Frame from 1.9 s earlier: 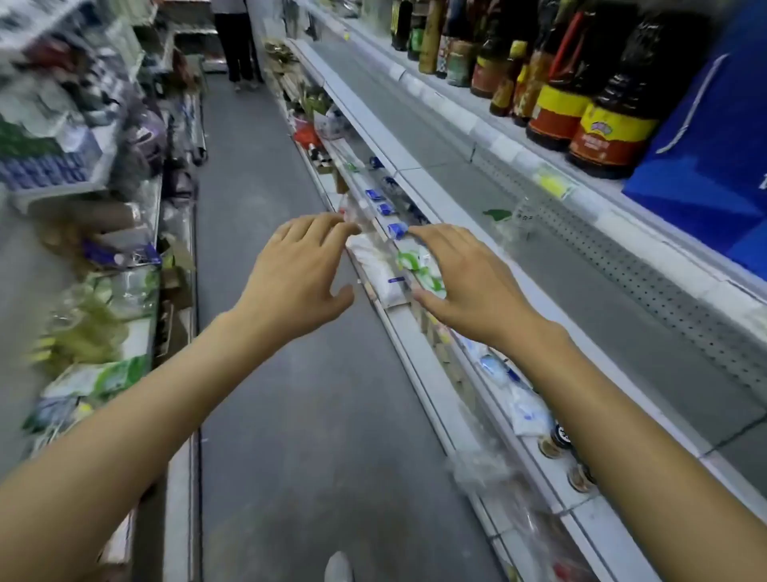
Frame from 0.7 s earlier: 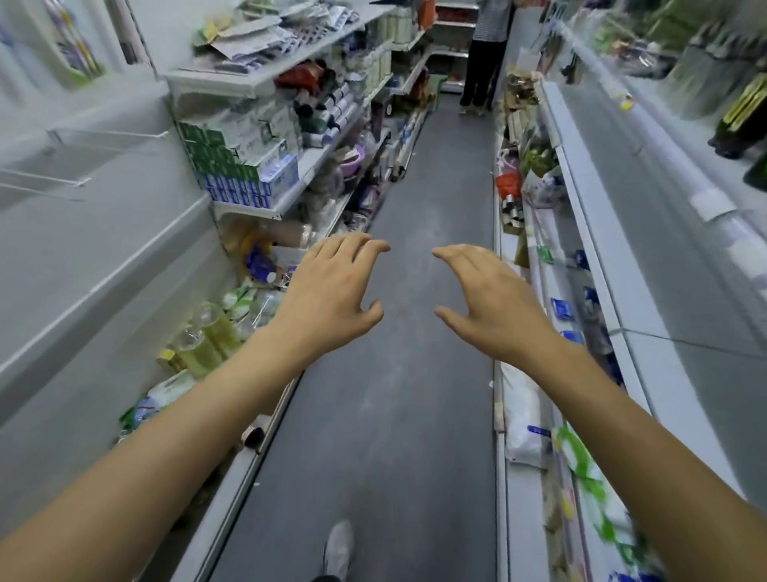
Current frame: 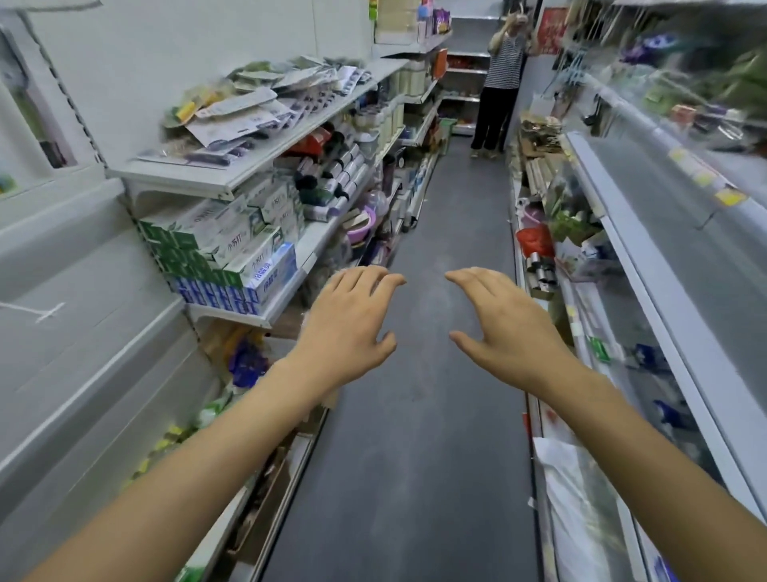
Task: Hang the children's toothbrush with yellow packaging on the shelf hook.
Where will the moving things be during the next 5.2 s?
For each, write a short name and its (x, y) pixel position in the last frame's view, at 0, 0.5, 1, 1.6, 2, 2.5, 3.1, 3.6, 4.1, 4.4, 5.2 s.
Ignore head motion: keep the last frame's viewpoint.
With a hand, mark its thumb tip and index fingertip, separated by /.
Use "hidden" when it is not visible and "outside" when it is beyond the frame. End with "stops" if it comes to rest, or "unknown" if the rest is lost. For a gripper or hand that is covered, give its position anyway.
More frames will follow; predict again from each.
yellow children's toothbrush in bear pack: (234, 103) (234, 103) (234, 103) (234, 103) (234, 103) (238, 107) (238, 77) (228, 89) (209, 67) (195, 82) (161, 221)
blue children's toothbrush in bear pack: hidden hidden hidden (259, 80) (259, 80) (259, 80) (254, 83) (246, 53) (232, 33) (203, 34) (135, 169)
left hand: (389, 333)/(396, 282) (393, 240)/(393, 209) (384, 187)/(381, 164) (326, 118)/(319, 93) (251, 100)/(236, 71) (225, 112)/(224, 99) (235, 70)/(212, 52) (231, 102)/(212, 64) (206, 59)/(195, 54) (179, 46)/(158, 48) (133, 209)/(99, 195)
right hand: (451, 331)/(451, 273) (437, 235)/(431, 199) (420, 182)/(411, 155) (353, 121)/(343, 95) (302, 92)/(284, 68) (282, 86)/(256, 69) (284, 94)/(275, 92) (259, 48)/(266, 57) (245, 26)/(242, 33) (218, 24)/(210, 25) (144, 142)/(142, 150)

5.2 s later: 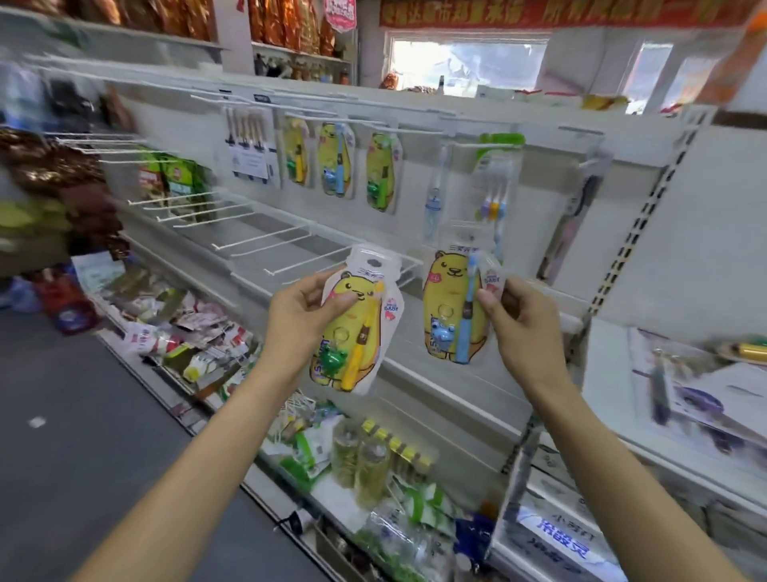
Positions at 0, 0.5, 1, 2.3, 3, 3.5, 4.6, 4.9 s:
yellow children's toothbrush in bear pack: (355, 324) (288, 277) (260, 220) (191, 168) (172, 179) (155, 175) (175, 183) (169, 155)
blue children's toothbrush in bear pack: (458, 300) (366, 274) (335, 215) (235, 162) (251, 152) (268, 157) (329, 155) (328, 153)
left hand: (353, 300)/(351, 275) (277, 266)/(270, 233) (244, 210)/(241, 192) (182, 156)/(192, 145) (162, 166)/(173, 157) (140, 159)/(159, 157) (163, 172)/(174, 165) (157, 143)/(166, 136)
right hand: (483, 290)/(473, 293) (382, 263)/(372, 261) (347, 203)/(339, 198) (235, 152)/(234, 145) (255, 144)/(249, 137) (271, 146)/(267, 139) (331, 143)/(332, 160) (329, 166)/(342, 157)

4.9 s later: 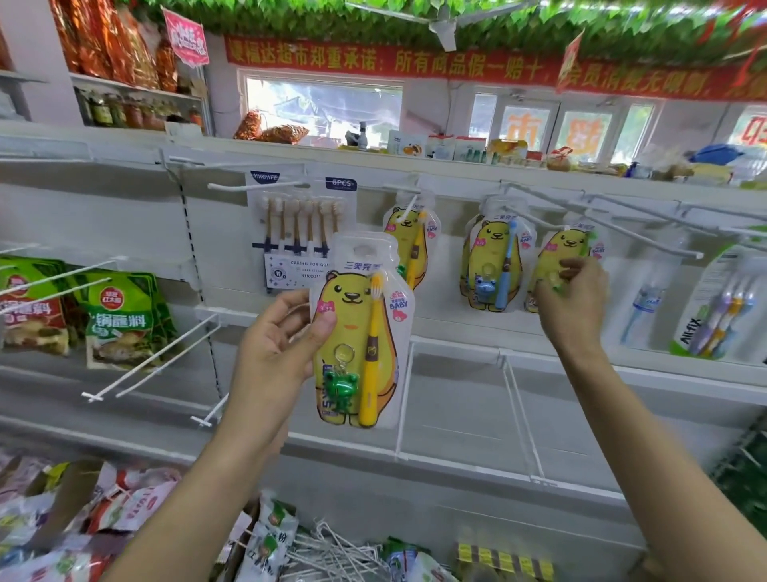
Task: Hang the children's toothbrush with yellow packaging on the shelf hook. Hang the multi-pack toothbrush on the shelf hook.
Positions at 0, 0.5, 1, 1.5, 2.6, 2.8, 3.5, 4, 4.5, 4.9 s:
yellow children's toothbrush in bear pack: (358, 336) (385, 308) (395, 297) (401, 273) (403, 247) stops
left hand: (334, 319)/(328, 295) (357, 286)/(351, 267) (370, 273)/(361, 261) (383, 252)/(373, 245) (464, 332)/(473, 309) (563, 385)/(578, 343) outside outside outside outside
right hand: (543, 283)/(556, 269) (417, 347)/(412, 339) (429, 329)/(424, 323) (427, 297)/(424, 297) (506, 341)/(509, 322) (613, 399)/(625, 365) outside outside outside outside

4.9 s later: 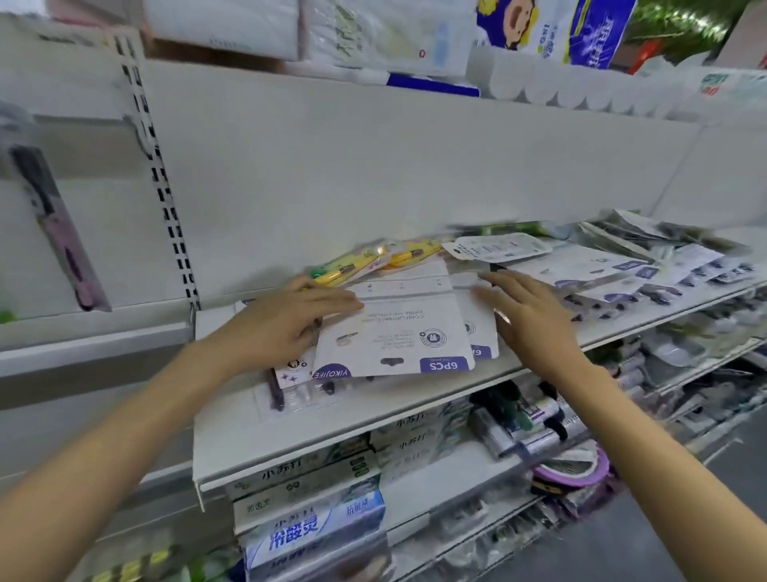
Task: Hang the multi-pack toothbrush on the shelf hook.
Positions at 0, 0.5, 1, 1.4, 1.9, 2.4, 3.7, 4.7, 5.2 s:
six-pack of toothbrushes: (393, 326) (371, 246) (344, 168) (218, 242) hidden hidden hidden hidden hidden
six-pack of toothbrushes: (476, 319) (460, 283) (565, 174) (455, 202) outside hidden hidden hidden hidden
left hand: (305, 327)/(359, 302) (343, 273)/(350, 283) (322, 219)/(332, 215) (131, 293)/(156, 299) unknown
right hand: (498, 322)/(481, 294) (523, 271)/(503, 265) (587, 220)/(600, 225) (512, 212)/(506, 214) outside unknown

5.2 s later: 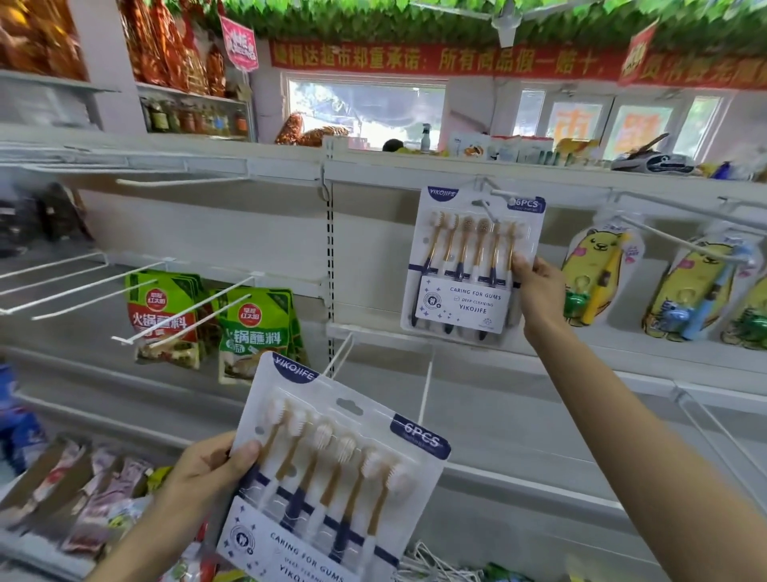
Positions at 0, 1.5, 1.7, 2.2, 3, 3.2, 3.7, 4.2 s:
six-pack of toothbrushes: (326, 480) (485, 316) (483, 303) (487, 296) (475, 260) stops
six-pack of toothbrushes: (471, 264) (508, 206) (508, 206) hidden hidden hidden hidden hidden
left hand: (268, 448)/(281, 446) (410, 403)/(411, 371) (410, 391)/(411, 358) (411, 377)/(413, 347) (428, 312)/(424, 305) (428, 307)/(425, 300) (420, 347)/(409, 323) (671, 497)/(679, 438)
right hand: (519, 255)/(506, 257) (568, 284)/(563, 258) (566, 274)/(562, 248) (567, 263)/(563, 241) (520, 229)/(515, 225) (518, 227)/(515, 226) (547, 330)/(550, 310) outside

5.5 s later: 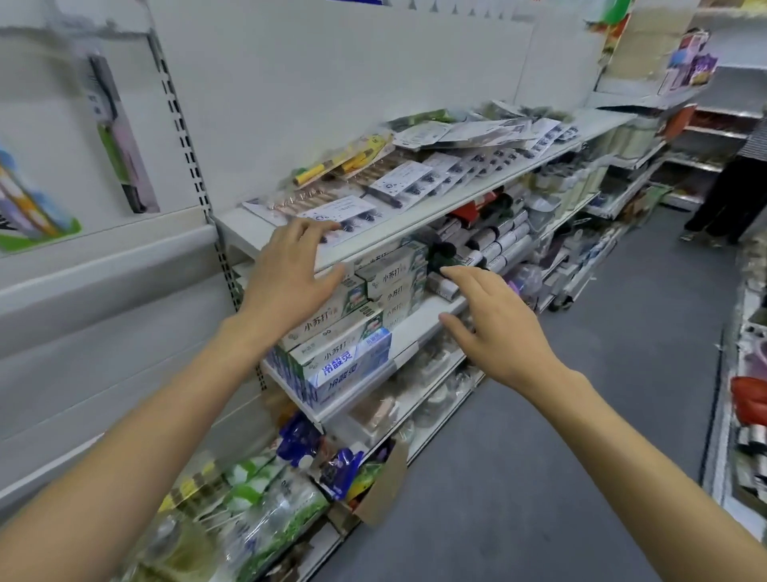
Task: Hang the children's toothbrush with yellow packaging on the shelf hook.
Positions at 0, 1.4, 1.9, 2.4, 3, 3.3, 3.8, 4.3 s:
yellow children's toothbrush in bear pack: (326, 167) (348, 141) (292, 111) (138, 195) hidden hidden hidden hidden
green children's toothbrush in bear pack: (422, 134) (410, 92) (364, 88) (246, 153) outside hidden hidden hidden
left hand: (345, 262)/(335, 224) (338, 160)/(323, 134) (280, 122)/(262, 106) (124, 220)/(79, 191) unknown
right hand: (443, 313)/(446, 268) (423, 102)/(421, 103) (370, 82)/(371, 77) (254, 140)/(249, 131) outside unknown

